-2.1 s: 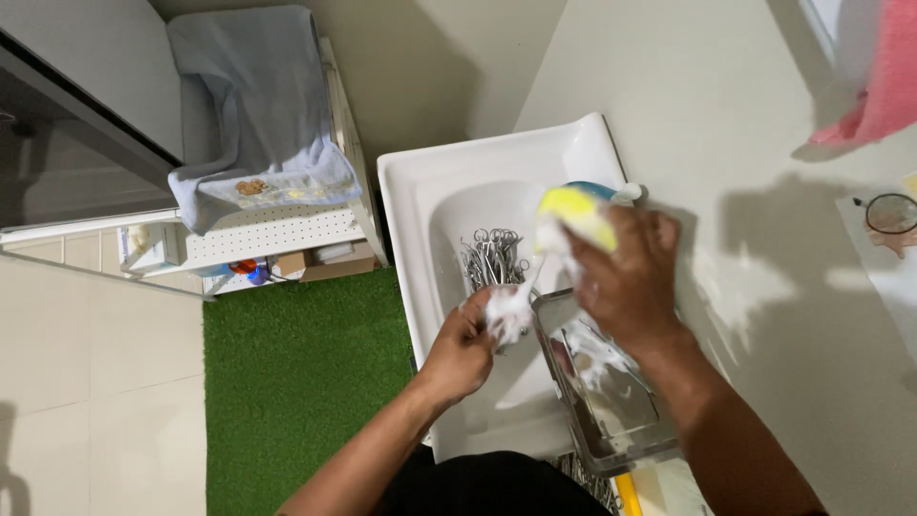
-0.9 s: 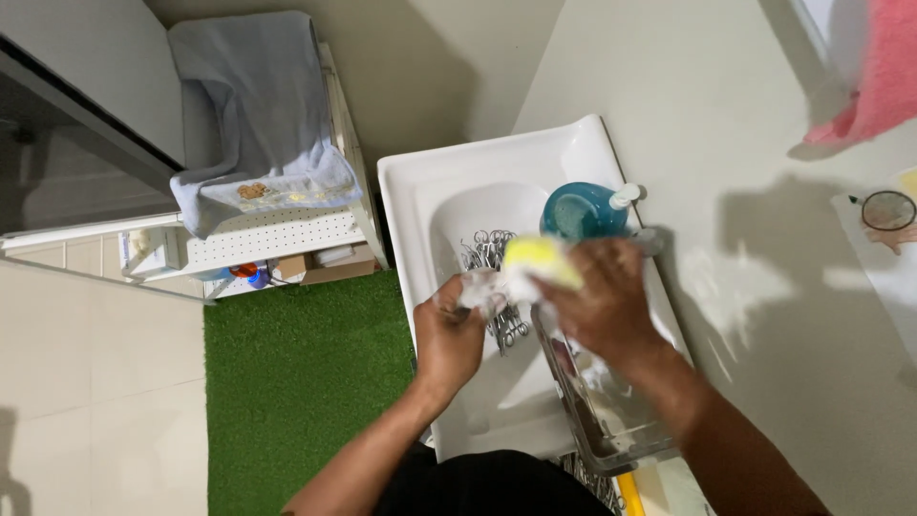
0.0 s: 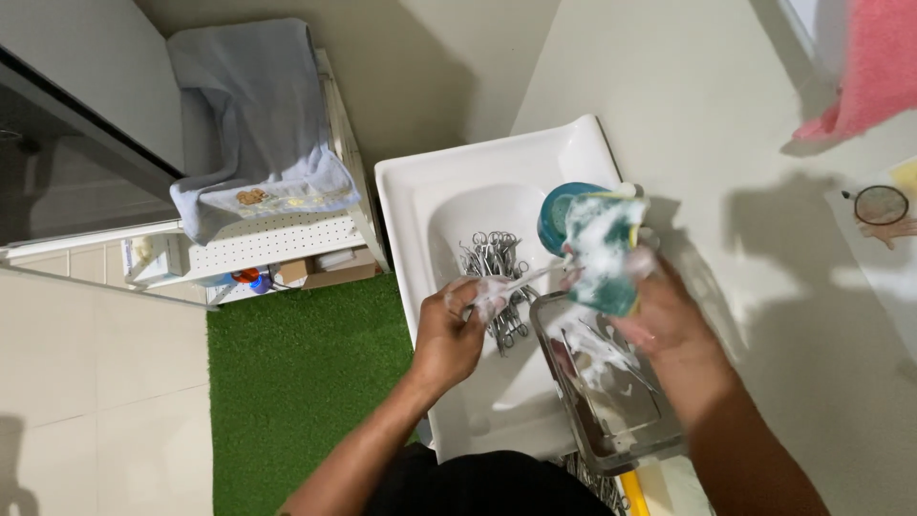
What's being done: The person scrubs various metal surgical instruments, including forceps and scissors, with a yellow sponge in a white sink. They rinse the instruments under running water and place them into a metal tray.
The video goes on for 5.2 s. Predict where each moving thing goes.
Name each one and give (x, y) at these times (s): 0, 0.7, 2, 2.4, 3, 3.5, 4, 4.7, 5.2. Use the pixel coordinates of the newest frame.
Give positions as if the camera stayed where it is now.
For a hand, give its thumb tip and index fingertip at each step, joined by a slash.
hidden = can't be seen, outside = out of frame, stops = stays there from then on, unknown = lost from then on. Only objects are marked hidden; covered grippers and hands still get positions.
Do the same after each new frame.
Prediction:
yellow and green sponge: (603, 251) (533, 351) (519, 323) (563, 278) (512, 327) (528, 319) (540, 305) (547, 270) (561, 265)
metal forceps: (512, 285) (514, 306) (529, 291) (511, 330) (525, 289) (512, 288) (499, 326) (506, 323) (509, 324)
left hand: (497, 303)/(509, 287) (499, 304)/(513, 291) (501, 351)/(519, 335) (507, 355)/(518, 335) (499, 352)/(514, 331) (499, 352)/(505, 332) (495, 357)/(506, 331) (489, 356)/(506, 326) (492, 358)/(512, 333)
right hand: (623, 258)/(585, 215) (530, 379)/(517, 313) (539, 357)/(517, 327) (567, 323)/(556, 279) (538, 362)/(509, 330) (548, 360)/(522, 320) (558, 347)/(535, 301) (560, 312)/(541, 276) (574, 308)/(553, 274)

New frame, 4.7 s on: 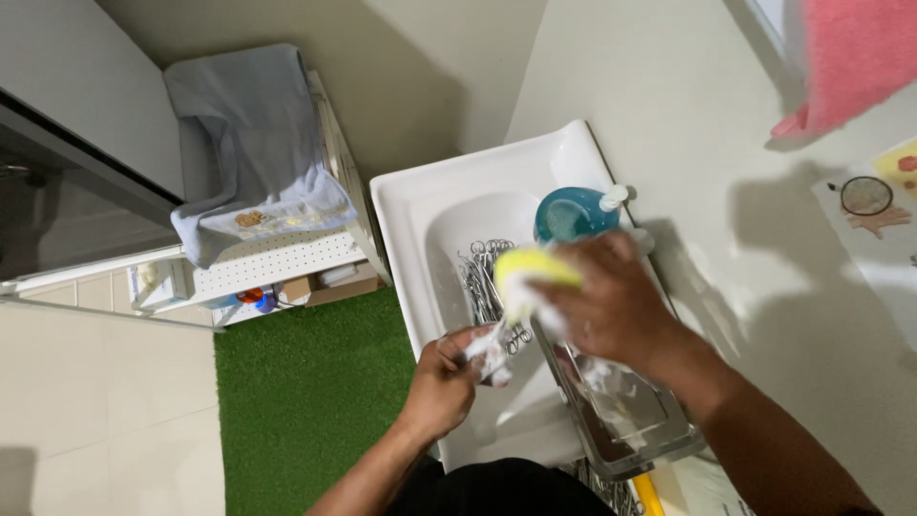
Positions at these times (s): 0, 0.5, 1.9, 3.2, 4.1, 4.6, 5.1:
yellow and green sponge: (533, 278) (545, 272) (606, 265) (535, 284) (646, 242) (685, 254) (632, 321)
metal forceps: (499, 333) (501, 333) (505, 319) (507, 335) (519, 330) stops
left hand: (484, 366)/(499, 335) (486, 369)/(504, 342) (490, 367)/(502, 337) (504, 352)/(513, 334) (495, 371)/(513, 349) (491, 359)/(512, 342) (481, 326)/(496, 315)
right hand: (549, 319)/(526, 284) (561, 314)/(538, 282) (596, 297)/(597, 266) (549, 341)/(541, 295) (604, 287)/(638, 253) (660, 284)/(688, 231) (651, 339)/(609, 283)

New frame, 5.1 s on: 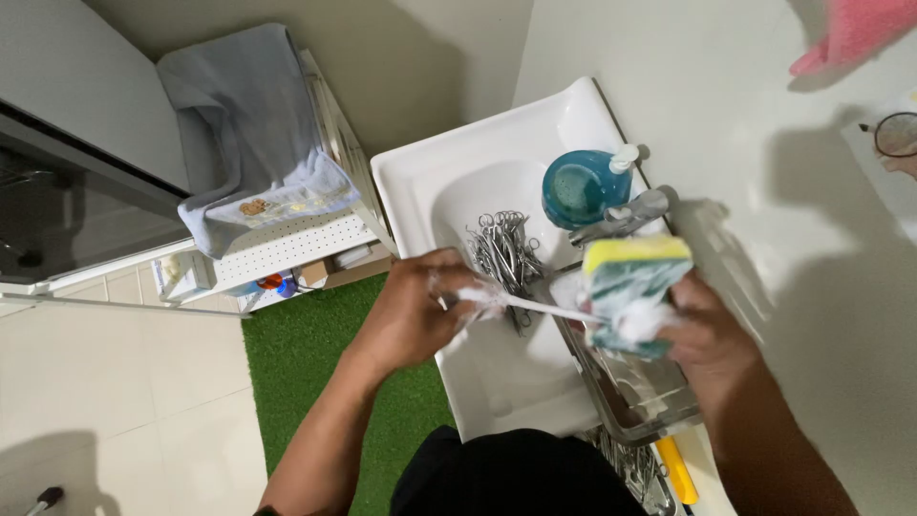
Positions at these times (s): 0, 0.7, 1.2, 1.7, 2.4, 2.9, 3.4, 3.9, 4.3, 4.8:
yellow and green sponge: (635, 291) (563, 324) (545, 283) (573, 269) (679, 232) (676, 337) (715, 341) (705, 344) (696, 333) (643, 298)
metal forceps: (523, 302) (514, 292) (509, 320) (516, 313) (489, 287) (490, 287) hidden hidden hidden hidden
metal forceps: hidden hidden hidden hidden hidden hidden hidden (624, 326) (631, 326) (579, 251)
left hand: (479, 302)/(494, 291) (503, 307)/(519, 275) (510, 329)/(529, 311) (510, 336)/(524, 313) (484, 306)/(491, 276) (481, 299)/(483, 287) (564, 304)/(574, 295) (617, 344)/(631, 326) (635, 340)/(635, 322) (557, 255)/(571, 245)
right hand: (654, 309)/(610, 252) (545, 349)/(553, 301) (562, 316)/(542, 291) (577, 314)/(567, 278) (644, 277)/(674, 240) (685, 339)/(673, 305) (715, 344)/(722, 314) (703, 350)/(714, 320) (697, 338)/(704, 309) (647, 303)/(639, 272)

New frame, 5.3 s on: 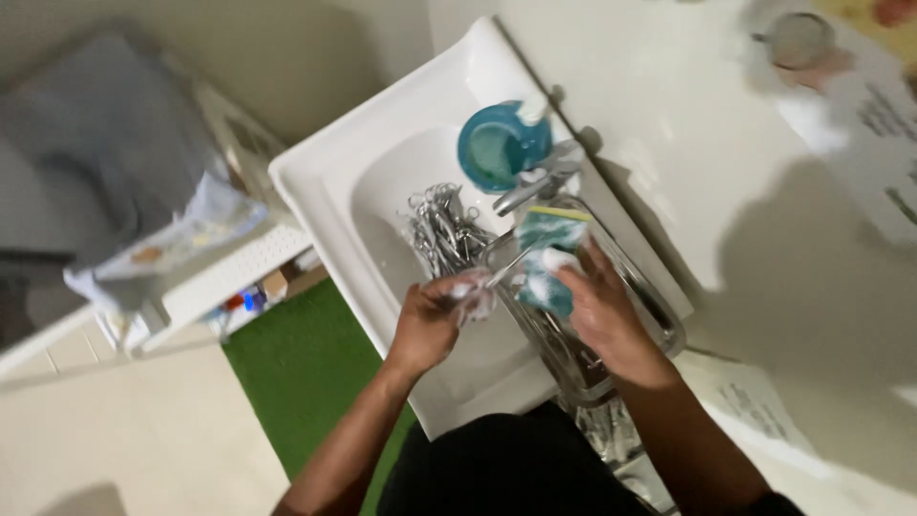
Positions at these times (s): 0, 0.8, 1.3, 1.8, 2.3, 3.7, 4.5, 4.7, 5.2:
yellow and green sponge: (550, 257) (516, 283) (489, 256) (476, 258) (505, 241) (453, 243) (490, 187) (501, 211) (471, 234)
metal forceps: (496, 277) (473, 291) (454, 289) (453, 297) (454, 285) (442, 292) (449, 293) (434, 294) (432, 306)
left hand: (475, 297)/(488, 279) (469, 302)/(480, 275) (451, 324)/(462, 293) (450, 330)/(457, 290) (453, 324)/(454, 289) (445, 327)/(447, 290) (437, 342)/(446, 307) (434, 340)/(440, 309) (436, 341)/(442, 318)
right hand: (555, 264)/(554, 225) (538, 318)/(541, 274) (490, 314)/(481, 241) (503, 293)/(481, 212) (519, 277)/(515, 227) (476, 287)/(443, 236) (504, 248)/(475, 217) (510, 264)/(494, 205) (496, 298)/(458, 261)

